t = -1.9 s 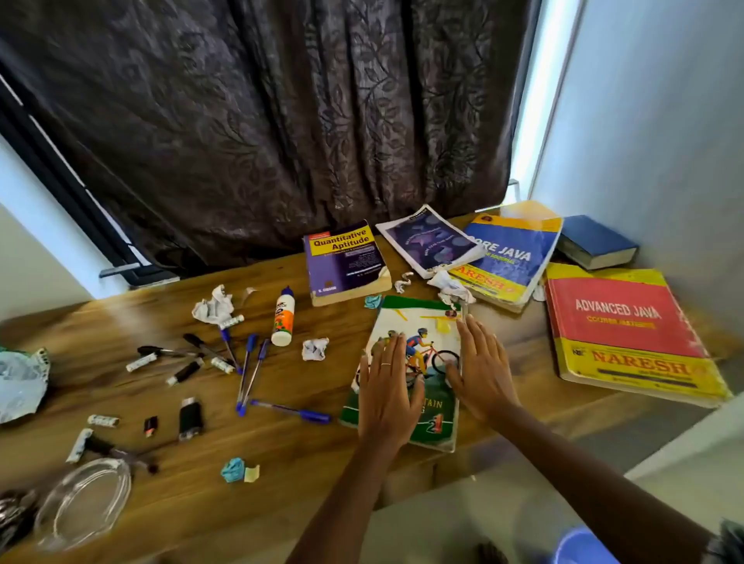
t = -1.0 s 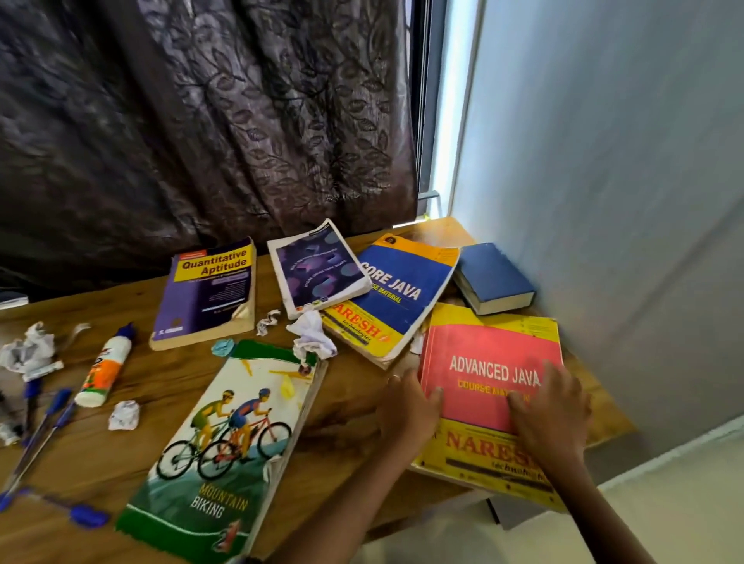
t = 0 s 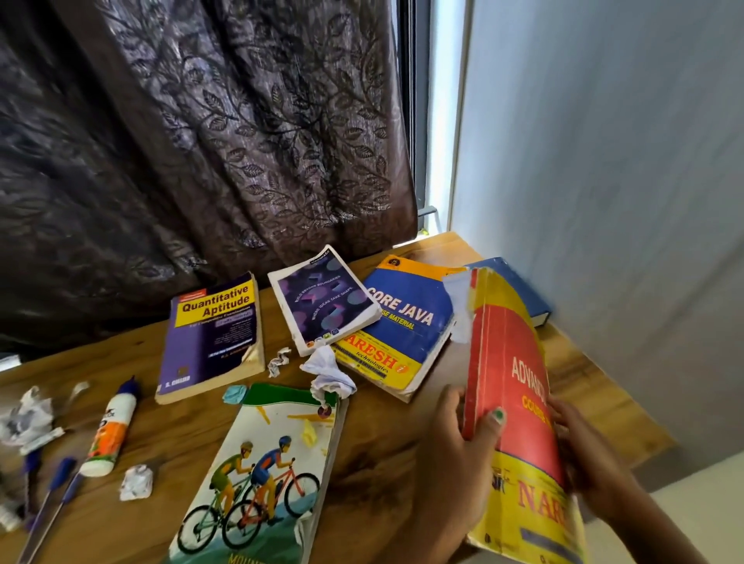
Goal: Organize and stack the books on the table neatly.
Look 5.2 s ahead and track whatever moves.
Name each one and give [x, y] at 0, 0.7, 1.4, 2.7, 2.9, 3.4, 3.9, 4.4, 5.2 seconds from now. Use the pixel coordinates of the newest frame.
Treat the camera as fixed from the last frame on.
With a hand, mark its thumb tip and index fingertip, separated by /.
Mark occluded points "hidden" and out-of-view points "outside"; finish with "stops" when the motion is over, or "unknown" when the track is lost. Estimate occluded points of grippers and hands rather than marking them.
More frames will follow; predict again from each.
red and yellow Advanced Java book: [517, 407] [437, 446] [439, 433] [443, 437] [441, 445] [364, 562] stops
blue and yellow Core Java book: [395, 322] [395, 322] [409, 306] [428, 263] [464, 265] [459, 421] [461, 452] [455, 444] [469, 419]
left hand: [504, 409]/[495, 396] [397, 477]/[365, 455] [438, 466]/[409, 417] [432, 450]/[405, 406] [399, 434]/[371, 396] [347, 432]/[366, 436] [396, 428]/[355, 396] [374, 441]/[347, 399] [205, 358]/[163, 366]
right hand: [542, 398]/[523, 415] [482, 402]/[477, 401] [437, 315]/[448, 313] [465, 205]/[468, 205] [520, 209]/[527, 212] [488, 348]/[487, 351] [494, 384]/[498, 370] [456, 391]/[464, 364] [297, 410]/[281, 402]

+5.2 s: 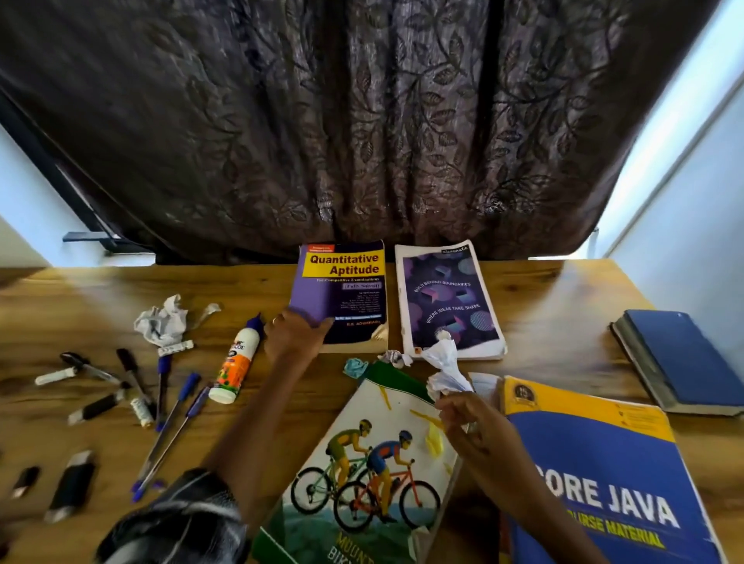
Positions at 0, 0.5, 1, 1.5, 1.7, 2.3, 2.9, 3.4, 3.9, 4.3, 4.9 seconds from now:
purple Quantitative Aptitude book: [341, 295] [352, 294] [345, 284] [424, 341] [452, 382] [525, 447] [625, 510] [620, 515] [630, 511] stops
dark brown leaf-patterned curtain: [355, 128] [355, 128] [355, 128] [355, 128] [355, 128] [355, 128] [355, 128] [355, 128] [322, 129] [318, 139] [295, 149]
left hand: [332, 319]/[288, 313] [355, 313]/[314, 309] [328, 272]/[305, 252] [370, 332]/[354, 300] [399, 391]/[387, 366] [452, 454]/[436, 440] [617, 550]/[542, 488] [496, 486]/[455, 448] [292, 308]/[283, 298] [274, 245]/[253, 233] [190, 252]/[179, 217]
right hand: [444, 421]/[435, 408] [421, 436]/[406, 418] [477, 427]/[459, 420] [513, 375]/[440, 379] [492, 405]/[455, 383] [590, 454]/[562, 429] [682, 535]/[683, 526] [625, 454]/[616, 422] [359, 342]/[361, 316] [317, 274]/[336, 248] [288, 239]/[309, 225]

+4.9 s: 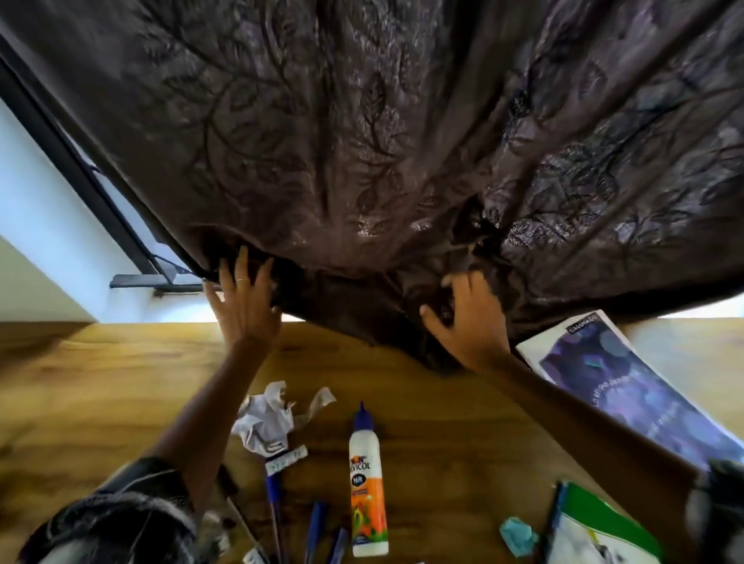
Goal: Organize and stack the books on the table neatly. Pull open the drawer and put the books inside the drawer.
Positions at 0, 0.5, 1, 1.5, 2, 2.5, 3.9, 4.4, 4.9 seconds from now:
dark brown leaf-patterned curtain: [384, 169] [363, 152] [333, 150] hidden hidden hidden hidden hidden hidden
left hand: [277, 308]/[264, 264] [282, 300]/[272, 305] [198, 340]/[175, 335] [277, 321]/[276, 325] [601, 458]/[578, 413] outside outside outside outside
right hand: [423, 306]/[445, 283] [427, 318]/[416, 295] [406, 313]/[401, 318] [459, 344]/[446, 335] [733, 498]/[707, 451] outside outside outside outside

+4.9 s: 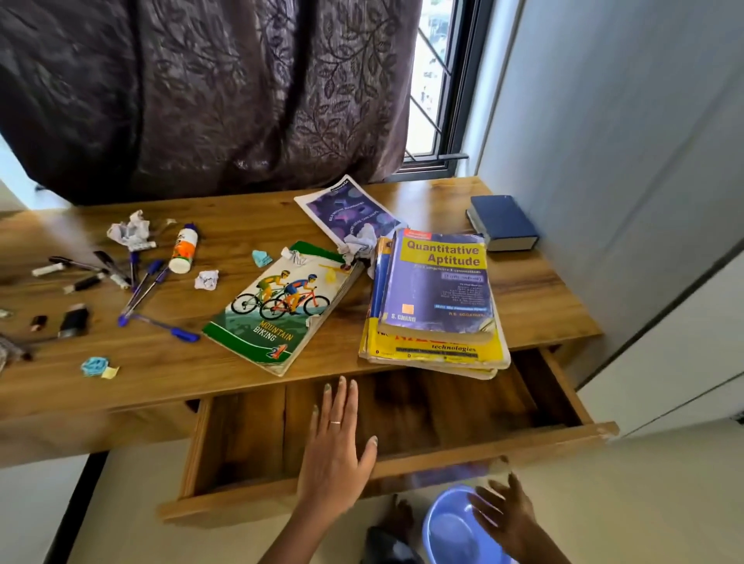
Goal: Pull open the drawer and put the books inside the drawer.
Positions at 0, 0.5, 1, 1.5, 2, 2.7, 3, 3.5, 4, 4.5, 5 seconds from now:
red and yellow Advanced Java book: [465, 371] [465, 371] [464, 390] [464, 411] [463, 433] [419, 301] [414, 297] [409, 316] [411, 347] [395, 350] hidden
blue and yellow Core Java book: [432, 347] [432, 347] [433, 349] [440, 373] [461, 413] [365, 351] [343, 357] [410, 343] [415, 372] [402, 366] [397, 408]
purple Quantitative Aptitude book: [437, 283] [437, 283] [440, 284] [445, 296] [454, 324] [446, 371] [436, 362] [415, 387] [427, 421] [438, 437] [442, 456]
left hand: [373, 440]/[350, 386] [388, 499]/[359, 436] [381, 322]/[354, 313] [415, 332]/[371, 326] [427, 347]/[398, 375] [420, 405]/[386, 375] [396, 399]/[359, 365] [375, 411]/[350, 364] [388, 431]/[358, 405] [383, 422]/[374, 423] [377, 469]/[366, 472]
right hand: [509, 472]/[485, 482] [570, 405]/[560, 394] [471, 323]/[478, 339] [481, 347]/[483, 358] [490, 341]/[478, 361] [470, 412]/[460, 377] [459, 404]/[451, 365] [449, 397]/[449, 344] [460, 427]/[446, 397] [450, 415]/[444, 408] [444, 446]/[439, 452]

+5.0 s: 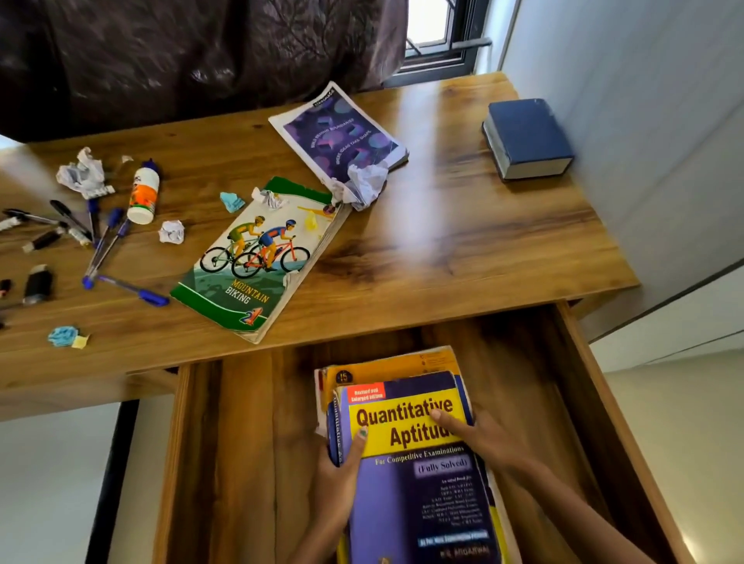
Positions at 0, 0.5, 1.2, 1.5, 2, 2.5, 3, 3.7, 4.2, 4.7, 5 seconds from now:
blue and yellow Core Java book: [389, 369] [431, 358] [485, 352] [485, 349] [420, 355] stops
purple Quantitative Aptitude book: [416, 471] [471, 468] [532, 461] [531, 455] [470, 343] stops
large crumpled white paper: [360, 185] [360, 185] [360, 185] [360, 185] [360, 185] [360, 185] [360, 185] [426, 159] [460, 164] stops
small crumpled white paper scrap: [267, 198] [267, 198] [267, 198] [267, 198] [267, 198] [267, 198] [267, 198] [267, 198] [258, 187] [179, 157] [179, 157]
small yellow paper scrap: [310, 222] [310, 222] [310, 222] [310, 222] [310, 222] [310, 222] [310, 222] [310, 222] [309, 200] [308, 180] [307, 169]
left hand: [365, 435]/[357, 433] [429, 424]/[372, 421] [522, 460]/[439, 397] [523, 460]/[450, 396] [452, 434]/[442, 390] [307, 288]/[293, 269] [296, 266]/[274, 256] [299, 259]/[275, 251] [298, 260]/[280, 249] [302, 259]/[287, 250] [302, 261]/[287, 251]
right hand: [435, 417]/[432, 417] [488, 417]/[492, 413] [455, 428]/[462, 376] [468, 434]/[478, 372] [458, 424]/[464, 367] [425, 363]/[421, 348] [351, 216]/[347, 200] [407, 181]/[406, 151] [276, 218]/[272, 212] [285, 192]/[281, 166] [295, 166]/[296, 155]

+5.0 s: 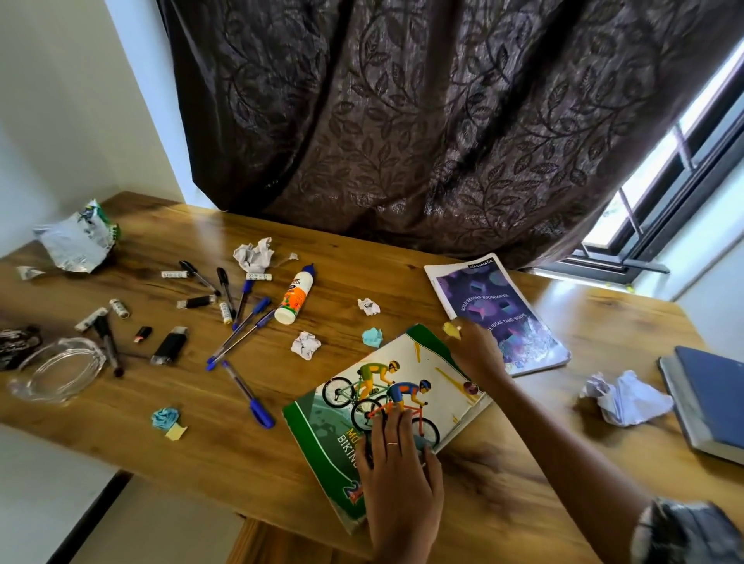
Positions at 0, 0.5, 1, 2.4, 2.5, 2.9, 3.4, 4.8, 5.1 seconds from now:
purple Classmate notebook: [498, 312] [498, 313] [481, 357] [558, 407] [555, 391] [526, 464] outside outside outside
green Mountain Biking notebook: [381, 413] [381, 413] [374, 413] outside outside [565, 351] hidden hidden hidden
small yellow paper scrap: [451, 330] [419, 284] stops
left hand: [433, 452]/[414, 423] [435, 450]/[417, 423] [396, 404]/[400, 398] [503, 474]/[477, 397] [500, 459]/[471, 381] [502, 448]/[469, 394] outside/[428, 553] outside outside
right hand: [449, 331]/[451, 318] [481, 346]/[489, 328] [463, 364]/[464, 326] [616, 529]/[594, 446] [621, 516]/[611, 432] [567, 488]/[583, 444] outside outside outside

